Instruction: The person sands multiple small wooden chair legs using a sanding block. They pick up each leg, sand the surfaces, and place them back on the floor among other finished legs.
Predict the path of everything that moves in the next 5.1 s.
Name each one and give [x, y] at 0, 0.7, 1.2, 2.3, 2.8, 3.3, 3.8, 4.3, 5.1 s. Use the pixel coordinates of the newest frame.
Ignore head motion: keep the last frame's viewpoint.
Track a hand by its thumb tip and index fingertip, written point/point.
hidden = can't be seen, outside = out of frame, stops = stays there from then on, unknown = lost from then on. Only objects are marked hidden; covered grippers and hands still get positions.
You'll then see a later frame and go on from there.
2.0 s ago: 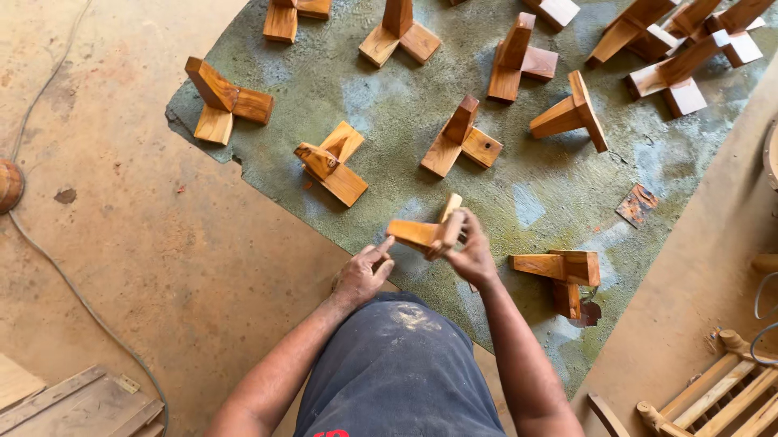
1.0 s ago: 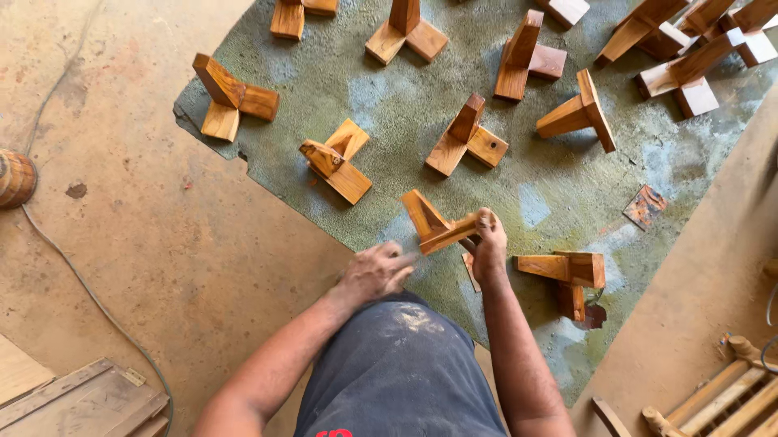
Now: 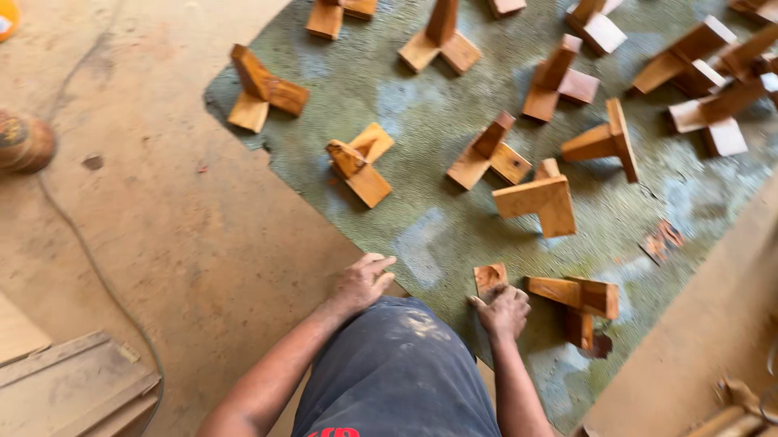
wooden chair leg with dark knot: [486, 153] [486, 153] [486, 153] [486, 153] [486, 153] [486, 153] [486, 153] [473, 154] [449, 184]
small square card smeared with orange filler: [490, 280] [467, 269] [436, 267] [407, 292] [464, 276] [444, 263] [437, 239] stops
left hand: [391, 275]/[394, 258] [426, 267]/[427, 244] [429, 285]/[430, 247] [386, 294]/[396, 270] [442, 286]/[452, 252] [409, 246]/[408, 240] [393, 222]/[393, 221] [393, 215]/[393, 215] [420, 196]/[427, 187]
right hand: [469, 300]/[500, 288] [480, 270]/[473, 271] [452, 264]/[442, 265] [422, 283]/[408, 274] [468, 270]/[455, 257] [452, 263]/[450, 260] [431, 190]/[477, 196] [441, 196]/[481, 198] [417, 243]/[435, 225]

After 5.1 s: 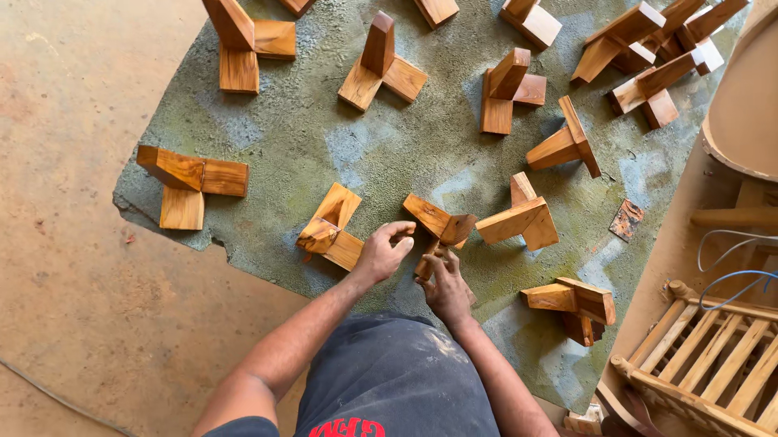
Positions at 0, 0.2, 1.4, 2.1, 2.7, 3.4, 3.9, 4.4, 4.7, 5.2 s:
wooden chair leg with dark knot: [442, 232] [442, 228] [442, 220] [442, 221] [453, 228] [451, 216] [436, 212] [434, 216] stops
left hand: [410, 239]/[412, 225] [417, 234]/[424, 220] [425, 242]/[445, 222] [438, 239]/[458, 211] [410, 245]/[422, 223] [418, 248]/[427, 221] [439, 235]/[446, 202] [424, 266]/[439, 234] [430, 245]/[438, 215] [417, 276]/[424, 250]
right hand: [415, 281]/[428, 259] [447, 257]/[454, 251] [494, 185]/[467, 187] [495, 182]/[468, 188] [508, 224]/[501, 221] [469, 236]/[474, 231] [469, 207]/[462, 203] [466, 208]/[459, 205] [466, 207]/[459, 205] [455, 218]/[466, 199]

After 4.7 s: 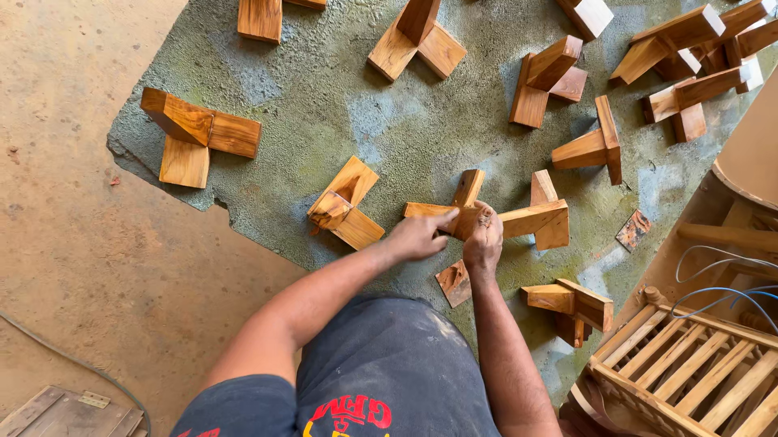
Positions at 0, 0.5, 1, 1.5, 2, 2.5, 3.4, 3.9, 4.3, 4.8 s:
wooden chair leg with dark knot: [455, 214] [455, 216] [460, 226] [466, 225] [479, 229] [481, 227] [480, 229] [477, 230] [479, 230] [462, 235]
left hand: [444, 240]/[455, 210] [426, 268]/[435, 243] [425, 262]/[433, 231] [452, 265]/[464, 231] [455, 281]/[475, 250] [464, 271]/[482, 242] [441, 282]/[461, 258] [447, 282]/[465, 257] [448, 280]/[458, 258] [425, 257]/[425, 231]
right hand: [489, 208]/[478, 203] [476, 218]/[487, 198] [479, 210]/[488, 198] [496, 198]/[490, 192] [521, 204]/[506, 197] [526, 205]/[507, 198] [527, 206]/[508, 199] [523, 204]/[507, 198] [531, 208]/[508, 203] [516, 235]/[492, 215]

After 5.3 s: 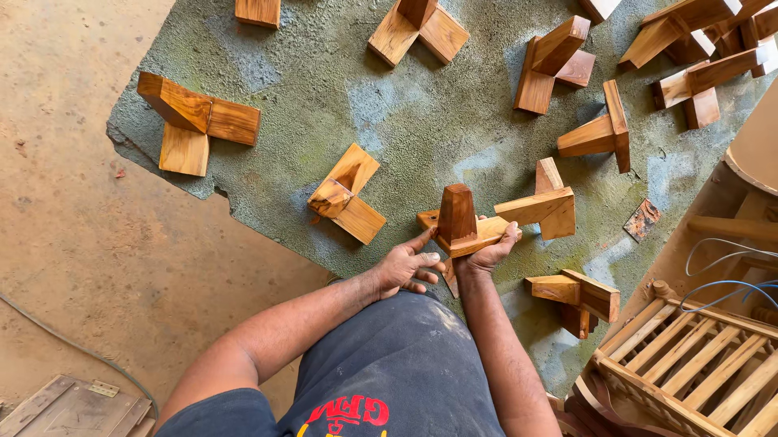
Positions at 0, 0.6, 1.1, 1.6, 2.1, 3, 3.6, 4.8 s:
wooden chair leg with dark knot: [459, 226] [461, 221] [457, 220] [454, 220] [452, 219] [450, 220] [469, 211] [445, 209]
left hand: [436, 255]/[434, 230] [448, 280]/[456, 254] [430, 249]/[450, 223] [426, 249]/[446, 235] [424, 242]/[443, 220] [429, 253]/[441, 238] [412, 231]/[411, 202] [401, 232]/[401, 204]
right hand: [518, 226]/[496, 213] [520, 223]/[500, 211] [518, 219]/[487, 209] [513, 217]/[493, 208] [512, 215]/[488, 208] [508, 214]/[488, 208] [470, 236]/[499, 199] [462, 211]/[495, 194]

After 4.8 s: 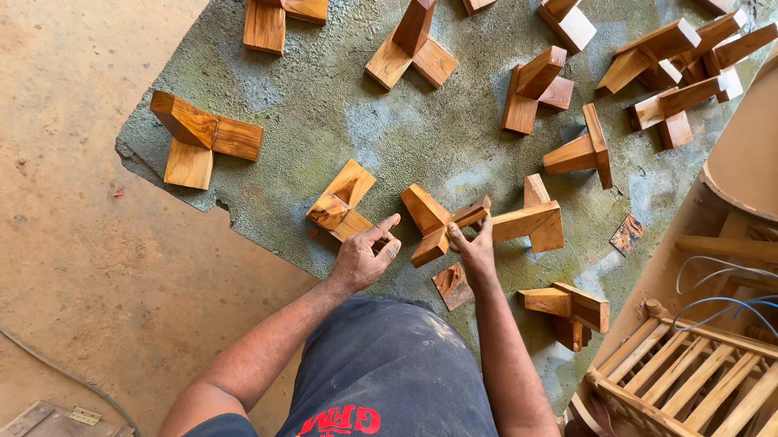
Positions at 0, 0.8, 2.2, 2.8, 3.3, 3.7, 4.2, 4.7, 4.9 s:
wooden chair leg with dark knot: [440, 225] [447, 204] [450, 219] [450, 219] [450, 219] [434, 220] [430, 216] stops
small square card smeared with orange filler: [453, 285] [453, 285] [477, 351] [438, 285] [408, 249] [421, 230] [432, 234] [434, 222] [424, 224]
left hand: [398, 245]/[397, 218] [398, 248]/[398, 226] [444, 328]/[449, 285] [411, 296]/[419, 275] [393, 250]/[391, 234] [393, 227]/[400, 217] [396, 236]/[421, 225] [410, 228]/[432, 221] [401, 237]/[417, 228]
right hand: [456, 226]/[488, 210] [452, 220]/[481, 184] [458, 306]/[443, 289] [440, 278]/[434, 260] [414, 263]/[412, 249] [465, 175]/[463, 172] [454, 172]/[443, 181] stops

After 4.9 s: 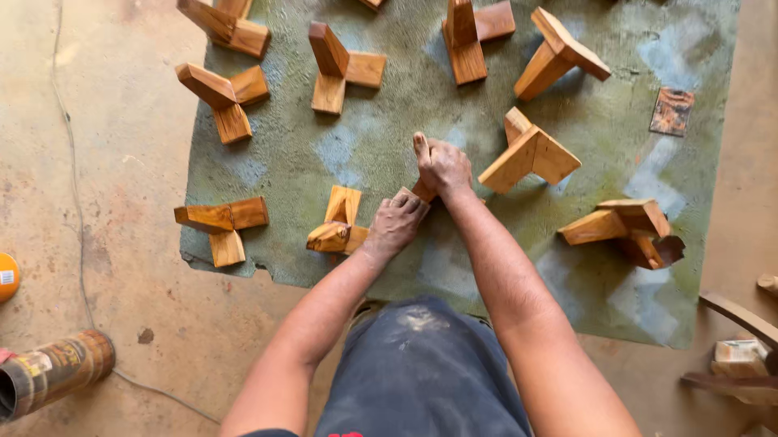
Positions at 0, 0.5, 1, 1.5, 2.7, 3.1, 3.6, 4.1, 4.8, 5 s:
wooden chair leg with dark knot: [425, 189] [426, 188] [426, 186] [423, 193] [424, 193] [427, 203] [455, 242] [460, 220] [470, 238] [468, 244]
small square card smeared with orange filler: [405, 197] [409, 191] hidden hidden [404, 210] [384, 223] [394, 238] [402, 236] [436, 226] [465, 227]
left hand: [412, 219]/[425, 204] [407, 213]/[425, 192] [422, 205]/[432, 190] [401, 231]/[407, 219] [412, 227]/[417, 215] [379, 237]/[384, 219] [389, 243]/[397, 230] [389, 233]/[402, 224] [425, 232]/[423, 223] [448, 243]/[447, 234]
right hand: [419, 135]/[422, 153] [420, 133]/[423, 154] [420, 132]/[423, 153] [419, 133]/[422, 151] [418, 133]/[422, 150] [420, 181]/[423, 172] [445, 281]/[487, 227] [455, 251]/[478, 214] [459, 262]/[480, 235] [460, 252]/[458, 239]

